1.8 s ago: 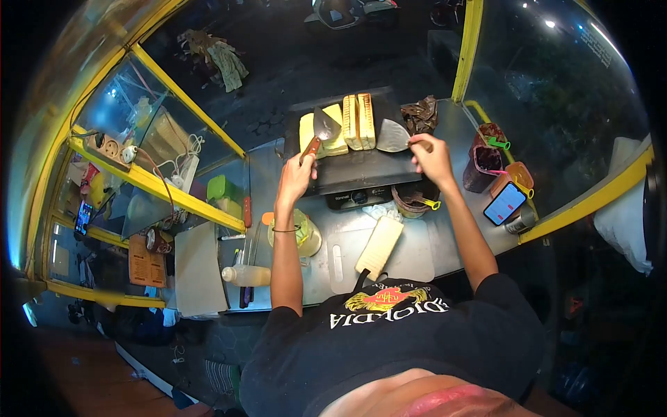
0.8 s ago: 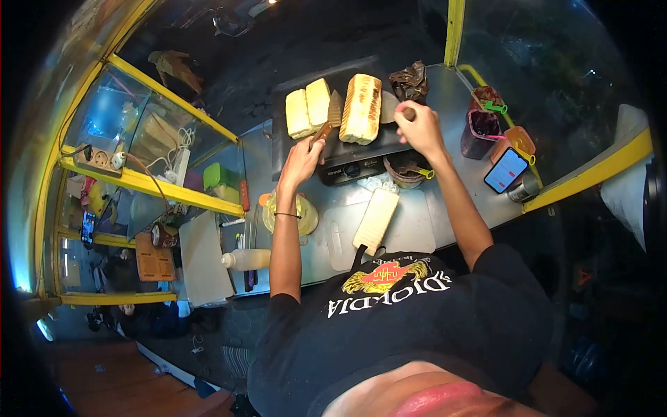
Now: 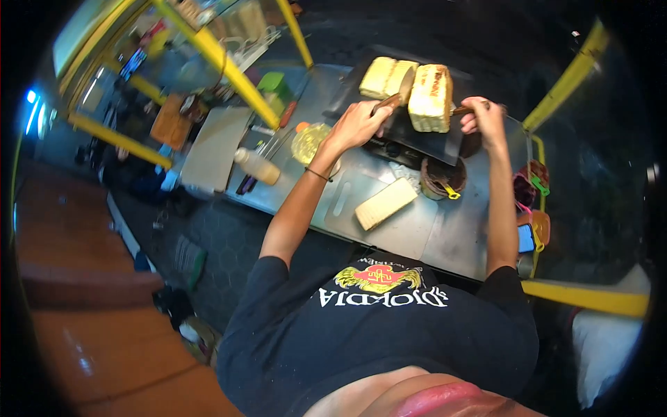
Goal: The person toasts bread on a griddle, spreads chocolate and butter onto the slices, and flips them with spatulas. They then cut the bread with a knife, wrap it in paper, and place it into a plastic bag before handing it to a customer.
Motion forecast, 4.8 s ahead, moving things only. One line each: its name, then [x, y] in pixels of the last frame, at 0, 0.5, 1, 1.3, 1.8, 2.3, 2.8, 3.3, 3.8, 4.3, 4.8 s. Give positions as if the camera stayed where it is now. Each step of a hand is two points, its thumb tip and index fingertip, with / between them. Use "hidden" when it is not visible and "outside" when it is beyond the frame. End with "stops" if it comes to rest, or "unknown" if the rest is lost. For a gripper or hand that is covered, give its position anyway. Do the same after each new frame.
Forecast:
toasted ridged bread loaf: [430, 98] [281, 107] [215, 135] stops
split buttered bread loaf: [387, 79] [387, 79] [387, 79] [387, 79] [387, 79] [402, 67] [408, 88] [411, 71] [403, 84] stops
metal spatula with orange-brown handle: [397, 95] [221, 125] [188, 141] [175, 139] [314, 84] [361, 60] [349, 74] [368, 61] [341, 95] [359, 122] [359, 122]
metal spatula with dark brown handle: [461, 111] [319, 91] [223, 122] [238, 128] [446, 119] [428, 72] [469, 116] [440, 84] [446, 114] [429, 130] [429, 130]
left hand: [389, 105]/[380, 120] [181, 130]/[193, 153] [175, 142]/[180, 149] [161, 148]/[169, 145] [281, 82]/[288, 98] [353, 60]/[358, 72] [334, 74]/[338, 87] [356, 67]/[362, 78] [330, 99]/[333, 112] [400, 202]/[394, 171] [378, 187]/[377, 167]
right hand: [470, 97]/[464, 100] [305, 72]/[303, 80] [207, 121]/[213, 126] [226, 121]/[231, 121] [463, 113]/[457, 114] [427, 68]/[424, 66] [487, 113]/[482, 113] [443, 84]/[439, 79] [452, 121]/[452, 118] [488, 165]/[496, 159] [529, 199]/[532, 198]

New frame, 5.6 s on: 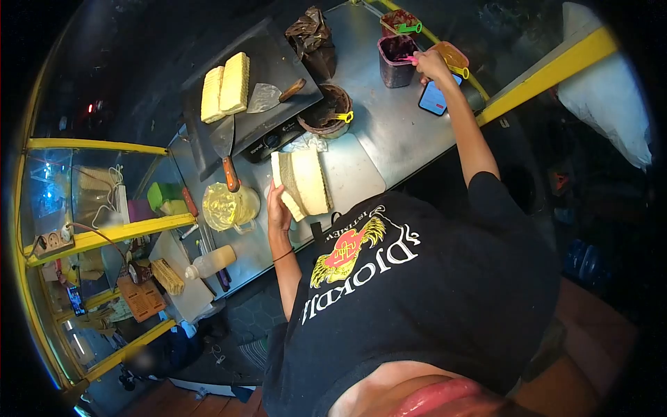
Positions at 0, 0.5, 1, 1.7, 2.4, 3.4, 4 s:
pink spreading spatula: [411, 58] [404, 59] [317, 152] [312, 174] [323, 213] [315, 171] [316, 196]
left hand: [278, 184]/[280, 173] [269, 192]/[281, 179] [269, 193]/[282, 180] [271, 192]/[276, 176] [272, 191]/[273, 174] [297, 182]/[285, 163] [272, 191]/[276, 174]
right hand: [412, 48]/[413, 61] [417, 62]/[413, 72] [342, 172]/[345, 174] [335, 180]/[330, 177] [350, 207]/[339, 205] [320, 169]/[317, 172] [341, 201]/[333, 193]

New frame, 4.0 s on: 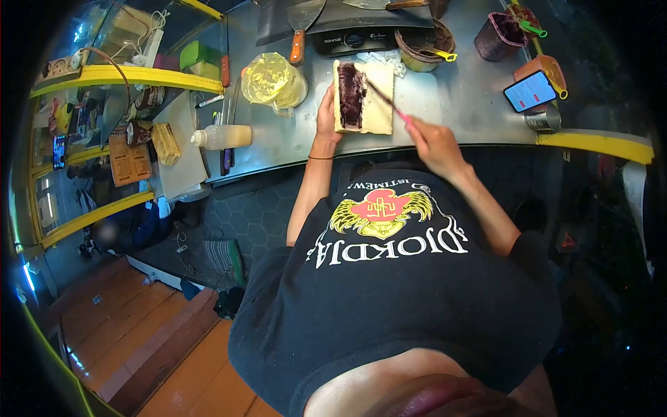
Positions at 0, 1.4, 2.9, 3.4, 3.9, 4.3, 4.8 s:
sliced white bread loaf: [364, 98] [360, 99] [363, 97] [363, 97] [365, 96] [386, 98] [380, 94]
pink spreading spatula: [393, 106] [396, 80] [418, 84] [394, 105] [396, 106] [504, 49] [501, 22]
left hand: [333, 85]/[344, 72] [333, 81]/[345, 67] [328, 92]/[345, 84] [332, 88]/[349, 81] [332, 87]/[348, 80] [373, 89]/[363, 72] [384, 101]/[352, 67]
right hand: [411, 126]/[405, 115] [422, 97]/[411, 104] [461, 107]/[452, 103] [426, 125]/[415, 116] [435, 129]/[421, 117] [538, 80]/[532, 74] [526, 32]/[519, 26]

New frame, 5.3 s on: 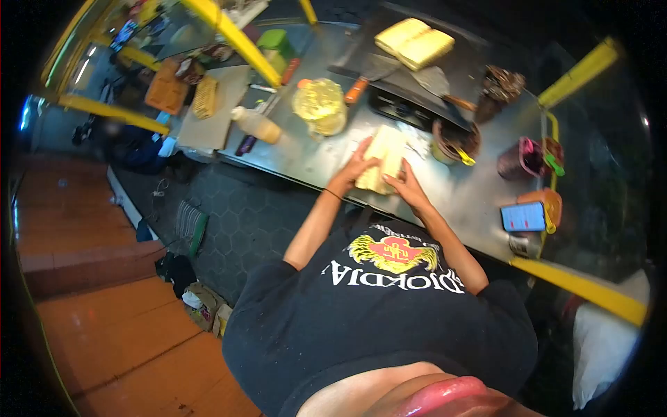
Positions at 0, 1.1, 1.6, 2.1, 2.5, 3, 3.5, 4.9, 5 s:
yellow butter spatula: hidden [322, 107] [323, 114] [327, 115] [326, 129] [373, 147] [374, 186] [372, 181] [374, 178]
clear plastic jug of butter: [320, 106] [320, 106] [320, 106] [319, 113] [322, 123] [312, 116] stops
left hand: [381, 159]/[372, 135] [335, 151]/[334, 157] [311, 140]/[298, 121] [312, 134]/[292, 108] [314, 145]/[293, 117] [306, 142]/[286, 125] [349, 180]/[348, 169] stops
right hand: [383, 174]/[395, 157] [401, 166]/[410, 160] [308, 105]/[314, 100] [322, 105]/[329, 106] [312, 123]/[315, 130] [386, 151]/[382, 152] [393, 196]/[387, 187] [395, 192]/[390, 187] [399, 183]/[394, 177]

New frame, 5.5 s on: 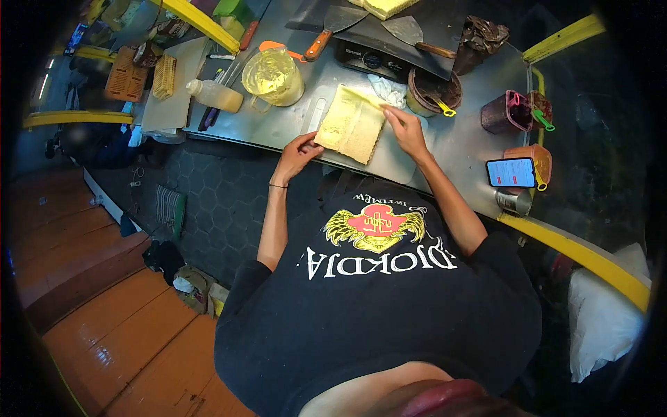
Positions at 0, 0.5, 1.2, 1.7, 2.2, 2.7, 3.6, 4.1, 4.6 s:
yellow butter spatula: [368, 100] [348, 139] [367, 157] [389, 120] [370, 148] [277, 84] [376, 171] [385, 156] [385, 171]
left hand: [321, 145]/[318, 132] [322, 145]/[317, 132] [340, 150]/[317, 114] [341, 153]/[319, 118] [331, 148]/[316, 120] [273, 98]/[250, 88] [329, 146]/[324, 103] [329, 148]/[323, 105] [324, 142]/[319, 100]
right hand: [385, 113]/[379, 107] [373, 142]/[368, 140] [394, 165]/[387, 157] [409, 143]/[403, 134] [397, 158]/[392, 151] [263, 69]/[266, 68] [387, 184]/[384, 174] [391, 176]/[391, 170] [387, 180]/[388, 171]

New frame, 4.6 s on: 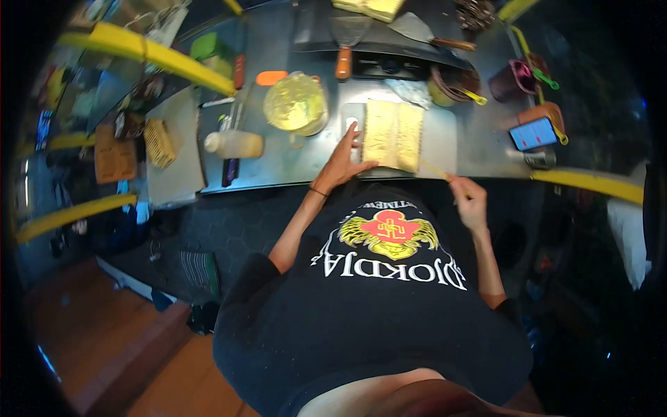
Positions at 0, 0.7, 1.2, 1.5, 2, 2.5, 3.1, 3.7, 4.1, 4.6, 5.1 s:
split buttered bread loaf: [368, 6] [368, 6] outside outside [381, 0] outside stops
sliced white bread loaf: [393, 136] [393, 136] [393, 136] [393, 136] [393, 136] [393, 136] [393, 136] [388, 137] [391, 139] [372, 139] outside
metal spatula with orange-brown handle: [346, 45] [339, 34] outside outside outside [393, 6] [379, 45] stops
metal spatula with dark brown handle: [430, 36] [426, 35] [412, 1] outside [429, 24] [446, 13] [446, 40] stops
yellow butter spatula: [434, 170] [361, 134] [299, 111] stops
left hand: [374, 161]/[354, 120] [331, 43]/[340, 58] outside outside [329, 7]/[318, 19] [406, 15]/[387, 21] [371, 68]/[393, 83] [375, 168]/[379, 165] [355, 174]/[377, 166] [338, 165]/[374, 155] [298, 154]/[328, 138]
right hand: [451, 180]/[448, 172] [461, 35]/[461, 36] outside outside [455, 12]/[446, 15] [453, 21]/[454, 15] [496, 42]/[491, 38] [386, 97]/[390, 97] [386, 103]/[384, 97] [372, 119]/[369, 100] outside

